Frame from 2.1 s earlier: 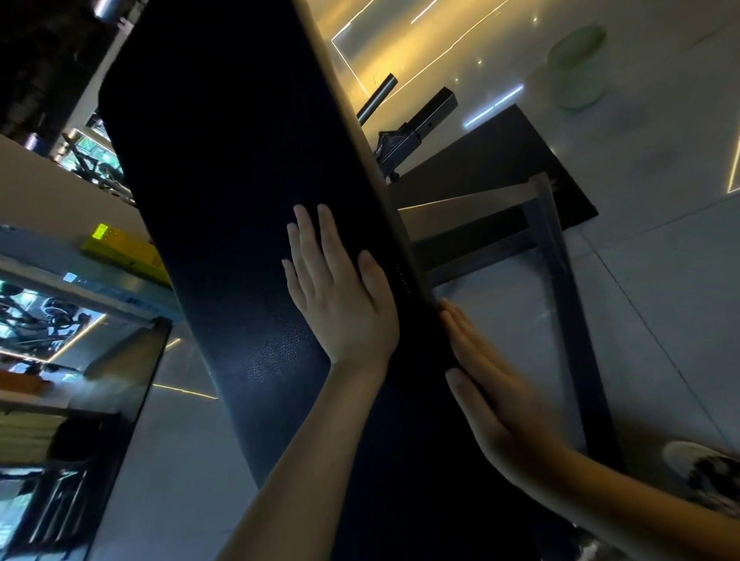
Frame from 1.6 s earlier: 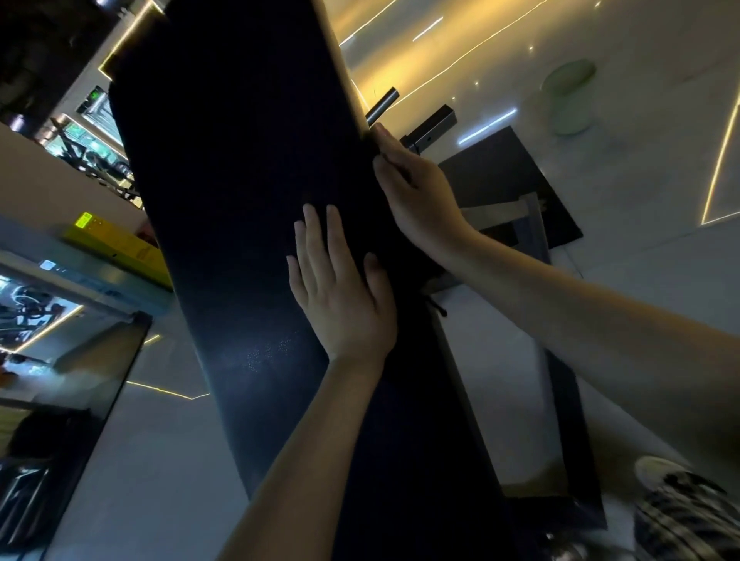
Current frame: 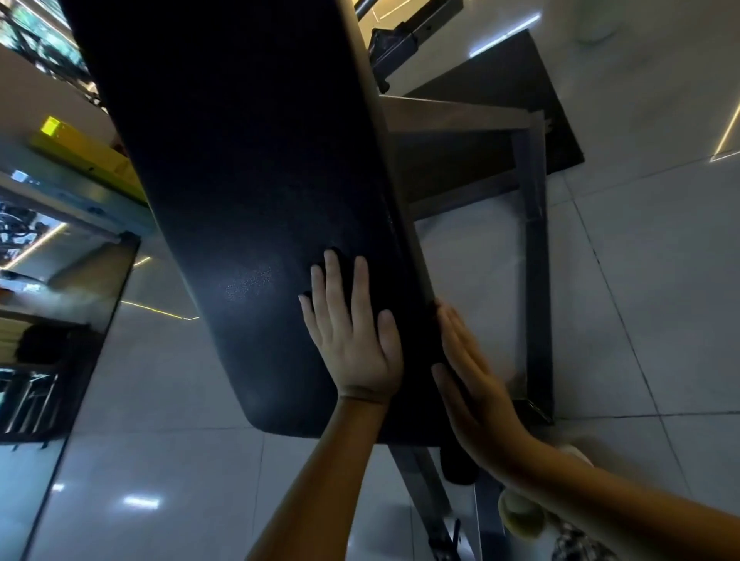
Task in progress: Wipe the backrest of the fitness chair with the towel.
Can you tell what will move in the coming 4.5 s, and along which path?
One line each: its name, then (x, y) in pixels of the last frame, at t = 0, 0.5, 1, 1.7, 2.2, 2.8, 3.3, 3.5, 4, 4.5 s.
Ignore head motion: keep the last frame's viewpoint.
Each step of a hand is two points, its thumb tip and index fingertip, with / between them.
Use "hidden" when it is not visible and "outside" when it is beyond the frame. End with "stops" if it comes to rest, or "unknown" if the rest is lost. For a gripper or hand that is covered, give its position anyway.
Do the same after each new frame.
dark brown towel: (456, 399) (426, 262) (462, 463) (457, 426) (428, 302) (441, 386) (396, 198) (381, 113) (398, 188) outside
left hand: (380, 299)/(355, 254) (377, 301)/(350, 256) (376, 302)/(347, 255) (376, 303)/(347, 256) (375, 303)/(349, 257) (376, 298)/(350, 254) (337, 102)/(308, 37) (319, 18)/outside (318, 20)/outside outside
right hand: (434, 360)/(442, 306) (411, 225)/(410, 184) (446, 413)/(454, 365) (445, 378)/(444, 329) (418, 261)/(413, 213) (406, 372)/(432, 298) (372, 177)/(385, 118) (345, 76)/(358, 34) (373, 166)/(383, 112) outside

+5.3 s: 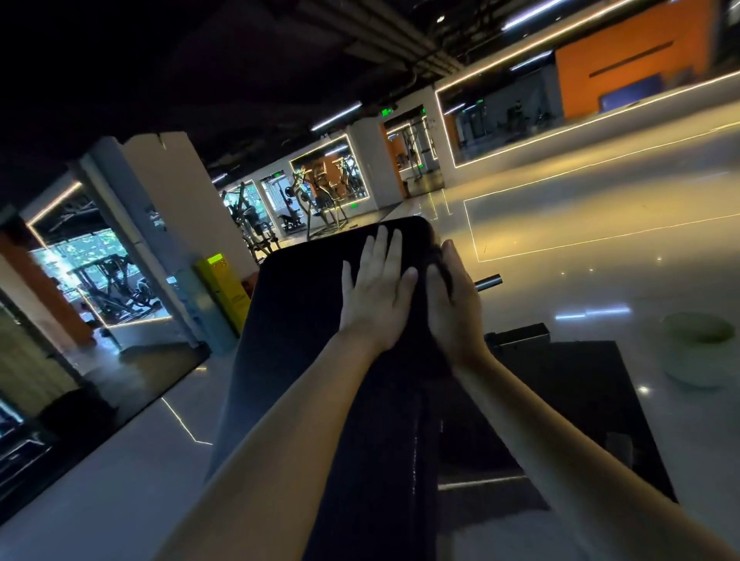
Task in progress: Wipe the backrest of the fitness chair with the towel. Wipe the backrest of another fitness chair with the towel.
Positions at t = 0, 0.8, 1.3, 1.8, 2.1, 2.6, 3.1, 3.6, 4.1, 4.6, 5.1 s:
dark brown towel: (437, 307) (423, 274) (430, 345) (400, 250) (377, 322) (122, 553) hidden hidden hidden hidden hidden
left hand: (410, 267)/(394, 230) (397, 269)/(394, 230) (361, 312)/(351, 272) (361, 319)/(332, 286) (351, 375)/(318, 335) (78, 523)/(110, 543) unknown
right hand: (425, 263)/(421, 247) (412, 242)/(410, 216) (402, 355)/(396, 334) (360, 252)/(355, 232) (344, 325)/(323, 293) (64, 500)/(25, 522) unknown

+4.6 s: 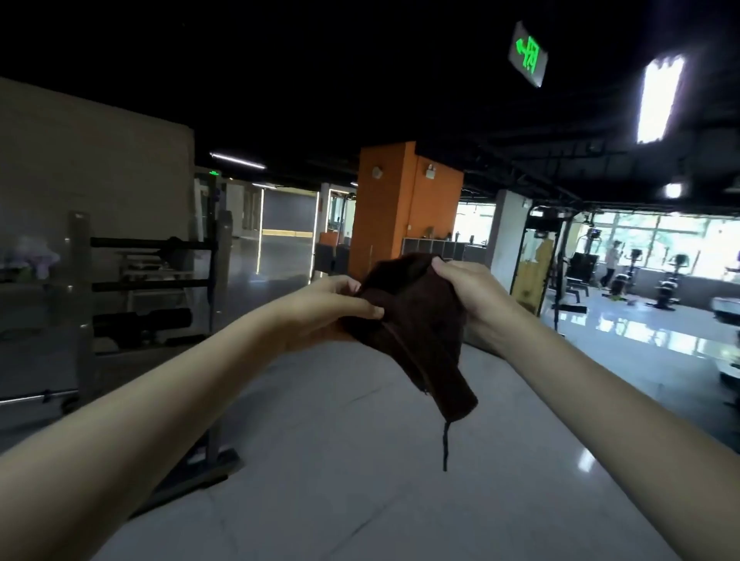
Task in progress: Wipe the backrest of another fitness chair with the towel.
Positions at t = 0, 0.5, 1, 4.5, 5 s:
dark brown towel: (416, 324) (511, 308) (664, 344) hidden hidden
left hand: (380, 316)/(372, 300) (488, 303)/(494, 287) (641, 322)/(646, 332) unknown
right hand: (425, 261)/(417, 274) (540, 264)/(539, 270) (708, 276)/(710, 292) unknown

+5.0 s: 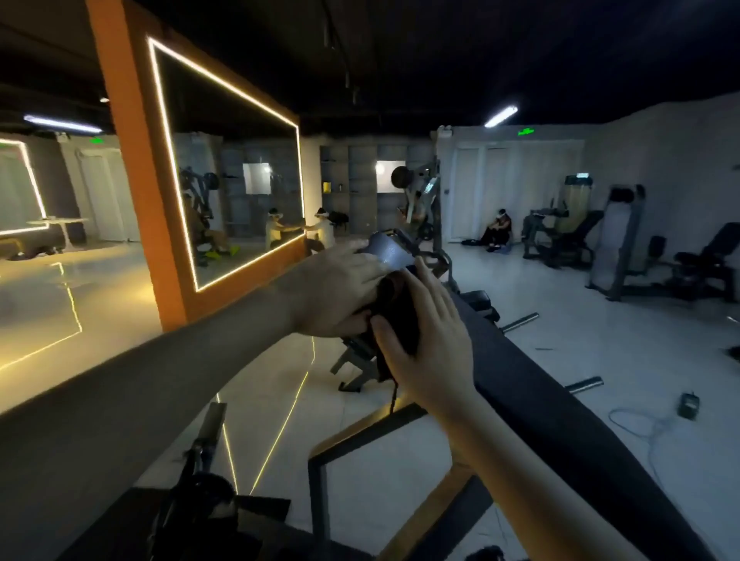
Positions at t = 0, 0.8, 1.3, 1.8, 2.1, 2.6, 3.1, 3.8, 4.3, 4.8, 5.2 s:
dark brown towel: (399, 318) (408, 340) (472, 393) (399, 343) (494, 421) (414, 349) (491, 415) (509, 441) (508, 452) (465, 391) (531, 458)
right hand: (378, 308)/(400, 268) (386, 351)/(380, 324) (468, 411)/(451, 377) (402, 368)/(383, 342) (499, 441)/(474, 407) (419, 376)/(399, 347) (484, 437)/(464, 400) (518, 477)/(487, 440) (528, 469)/(489, 443) (483, 422)/(446, 395) (550, 470)/(503, 444)

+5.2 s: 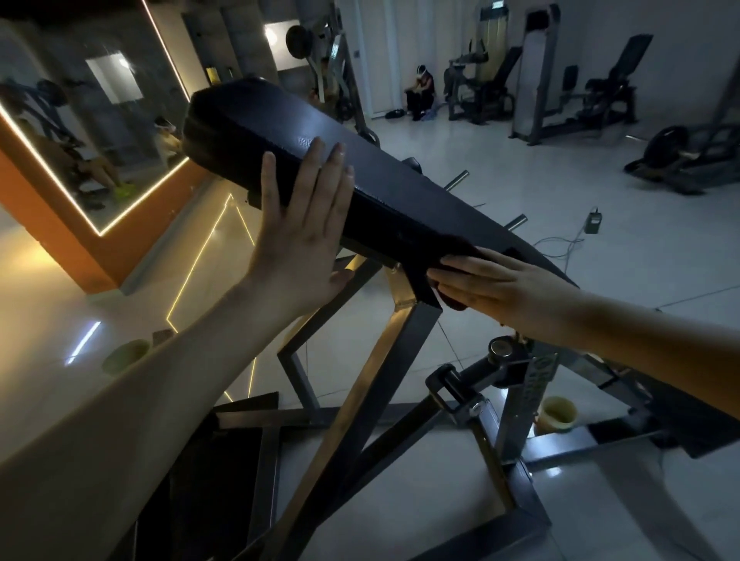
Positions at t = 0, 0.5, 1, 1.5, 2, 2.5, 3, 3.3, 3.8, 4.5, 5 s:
dark brown towel: (458, 272) (462, 271) (389, 234) (409, 246) (459, 263) (398, 239) (372, 224) (429, 257) (367, 225) (418, 255) (454, 260)
left hand: (364, 258)/(340, 158) (360, 249)/(349, 168) (337, 248)/(345, 170) (352, 242)/(338, 142) (347, 238)/(330, 148) (347, 231)/(329, 143) (342, 235)/(335, 147) (350, 234)/(330, 146) (349, 228)/(334, 144) (354, 230)/(333, 146) (340, 250)/(338, 149)
right hand: (476, 280)/(430, 265) (480, 286)/(441, 275) (409, 261)/(371, 243) (421, 274)/(383, 255) (468, 281)/(439, 264) (412, 259)/(383, 243) (375, 243)/(348, 231) (438, 272)/(411, 258) (369, 247)/(344, 234) (420, 270)/(394, 258) (466, 276)/(440, 261)

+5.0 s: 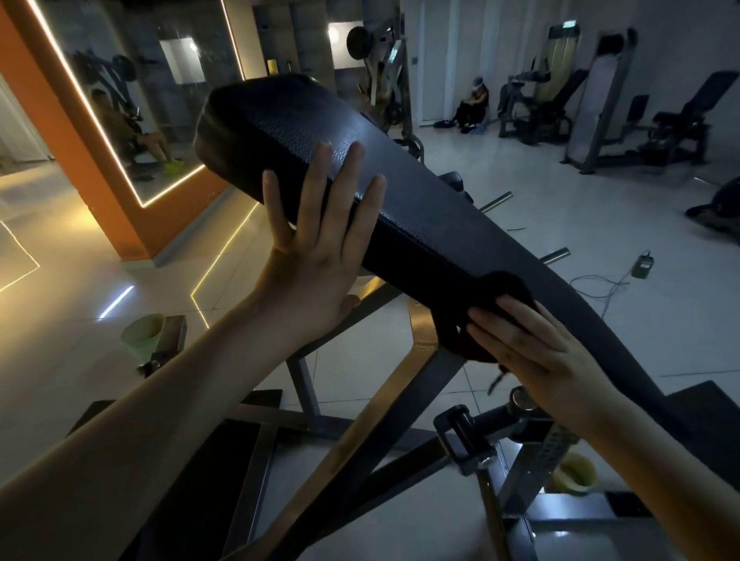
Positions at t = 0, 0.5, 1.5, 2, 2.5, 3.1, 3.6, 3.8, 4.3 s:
dark brown towel: (491, 315) (391, 242) (433, 291) (465, 318) (493, 341) (548, 412) (557, 364) (563, 359) (594, 372)
left hand: (358, 281)/(372, 170) (370, 260)/(364, 162) (363, 288)/(369, 172) unknown
right hand: (503, 336)/(475, 314) (385, 270)/(366, 252) (436, 310)/(406, 293) unknown

